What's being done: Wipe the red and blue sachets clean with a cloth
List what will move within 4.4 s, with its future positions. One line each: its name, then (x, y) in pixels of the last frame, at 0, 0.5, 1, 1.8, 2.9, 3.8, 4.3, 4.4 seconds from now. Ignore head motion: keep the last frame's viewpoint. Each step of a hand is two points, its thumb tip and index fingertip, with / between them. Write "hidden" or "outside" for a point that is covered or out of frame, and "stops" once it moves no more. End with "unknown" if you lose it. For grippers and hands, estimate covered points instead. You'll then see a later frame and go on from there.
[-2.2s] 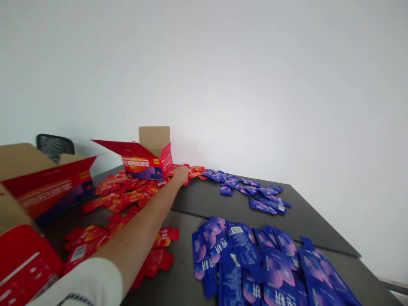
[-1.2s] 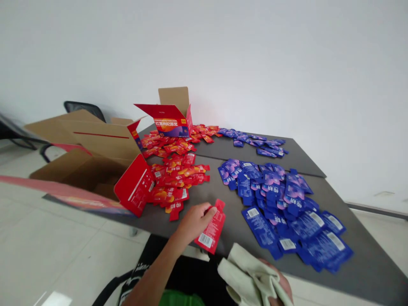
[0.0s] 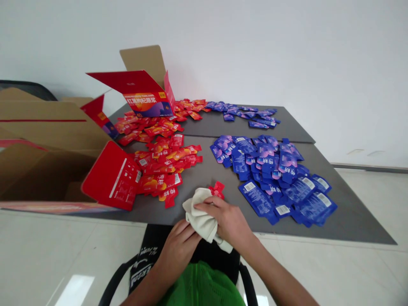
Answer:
off-white cloth: (203, 217) (202, 218) (201, 222) (216, 200) (209, 209) (215, 195) (208, 212) (216, 195)
red sachet: (214, 195) (215, 193) (214, 194) (203, 210) (217, 187) (203, 210) (215, 186) (204, 208)
left hand: (202, 236)/(210, 233) (200, 234)/(207, 235) (198, 232)/(206, 234) (198, 230)/(209, 230) stops
right hand: (208, 216)/(194, 206) (211, 213)/(197, 202) (211, 217)/(198, 205) (221, 204)/(209, 191) (215, 211)/(203, 198) (220, 198)/(210, 187) (215, 215)/(202, 203) (221, 199)/(212, 187)

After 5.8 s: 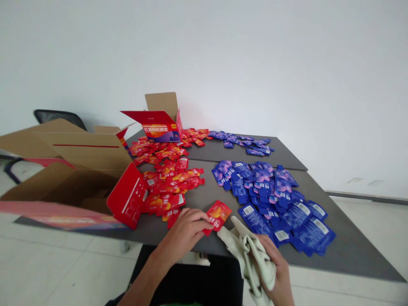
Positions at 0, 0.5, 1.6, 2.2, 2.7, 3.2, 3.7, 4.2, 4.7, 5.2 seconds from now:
off-white cloth: (251, 258) (251, 258) (222, 203) (222, 203) (219, 210) (216, 224) (209, 236) (227, 213) (243, 253) (242, 267)
red sachet: (217, 217) (216, 219) (213, 220) (214, 220) (211, 224) (225, 205) (218, 208) (212, 219) (222, 209) (217, 204)
left hand: (207, 230)/(214, 228) (210, 258)/(211, 236) (210, 250)/(215, 246) (209, 249)/(215, 246) (210, 248)/(214, 246) (210, 248)/(212, 249) (210, 248)/(208, 255) (214, 242)/(215, 240) (218, 223)/(219, 210) (212, 206)/(210, 213)
right hand: (253, 251)/(249, 240) (254, 249)/(250, 238) (228, 207)/(219, 195) (227, 207)/(219, 195) (224, 214)/(214, 201) (220, 229)/(209, 214) (218, 237)/(206, 221) (231, 208)/(226, 196) (243, 247)/(240, 240) (242, 261)/(236, 256)

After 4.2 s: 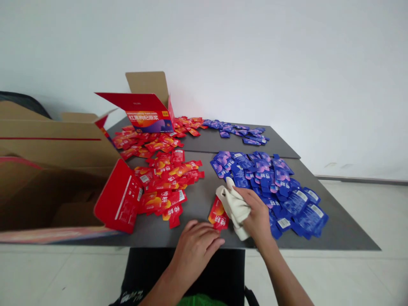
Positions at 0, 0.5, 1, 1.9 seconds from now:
off-white cloth: (234, 207) (254, 246) (257, 262) (247, 256)
red sachet: (218, 214) (226, 203) (221, 198) (248, 160)
left hand: (222, 238)/(223, 235) (224, 217)/(223, 203) (216, 201)/(215, 208) (241, 164)/(243, 164)
right hand: (237, 202)/(231, 189) (255, 241)/(249, 233) (257, 257)/(249, 250) (253, 252)/(241, 246)

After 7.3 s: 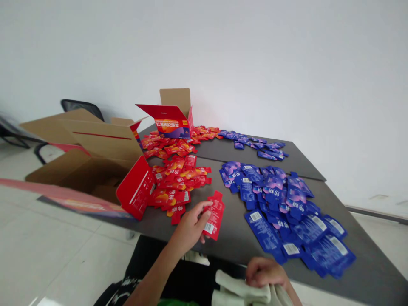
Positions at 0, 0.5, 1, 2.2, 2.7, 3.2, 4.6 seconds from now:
off-white cloth: (245, 294) (250, 272) (209, 236) (212, 225) (208, 232) (206, 237) (219, 215)
red sachet: (214, 216) (210, 225) (219, 210) (201, 234) (219, 207) (217, 209) (205, 229)
left hand: (211, 213)/(213, 205) (203, 243)/(211, 234) (204, 261)/(211, 256) (197, 254)/(208, 255) (196, 253)/(205, 257) (197, 254)/(205, 259) (198, 254)/(208, 254)
right hand: (247, 283)/(247, 282) (254, 265)/(249, 261) (217, 236)/(205, 223) (217, 227)/(207, 213) (214, 233)/(203, 219) (212, 237)/(200, 222) (220, 218)/(212, 203)

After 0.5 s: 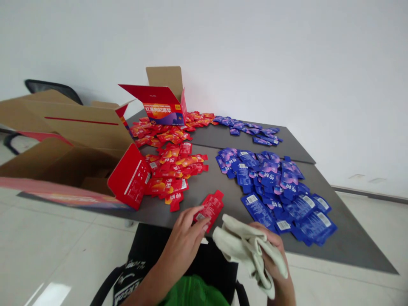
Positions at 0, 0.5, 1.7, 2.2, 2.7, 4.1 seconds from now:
off-white cloth: (249, 248) (209, 220) (211, 210) (208, 216) (206, 220) (217, 200)
red sachet: (209, 210) (217, 196) (201, 219) (218, 192) (216, 195) (204, 213)
left hand: (203, 227)/(211, 218) (205, 242)/(211, 237) (198, 237)/(209, 236) (197, 236)/(206, 239) (198, 237)/(206, 240) (199, 237)/(209, 236)
right hand: (252, 242)/(247, 239) (217, 219)/(204, 209) (216, 211)/(205, 198) (213, 217)/(202, 205) (212, 221)/(199, 208) (219, 202)/(211, 189)

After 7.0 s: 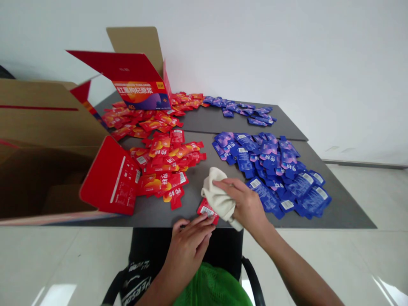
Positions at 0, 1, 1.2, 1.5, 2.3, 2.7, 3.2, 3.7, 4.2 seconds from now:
off-white cloth: (219, 196) (217, 188) (234, 187) (257, 218) (255, 226) (255, 227) (257, 229) (260, 225) (214, 205)
red sachet: (208, 210) (210, 208) (212, 202) (218, 200) (212, 206) (214, 213) (215, 198) (217, 195) (220, 182)
left hand: (208, 233)/(216, 231) (206, 233)/(217, 229) (209, 228)/(218, 225) (218, 196)/(215, 181) (221, 192)/(218, 175) (221, 196)/(223, 180) (227, 181)/(227, 184) (211, 225)/(218, 217) (209, 228)/(219, 221)
right hand: (222, 197)/(211, 184) (222, 193)/(212, 181) (237, 183)/(232, 171) (261, 215)/(262, 204) (254, 221)/(254, 210) (254, 221)/(252, 210) (257, 225)/(256, 213) (262, 222)/(262, 210) (220, 206)/(207, 196)

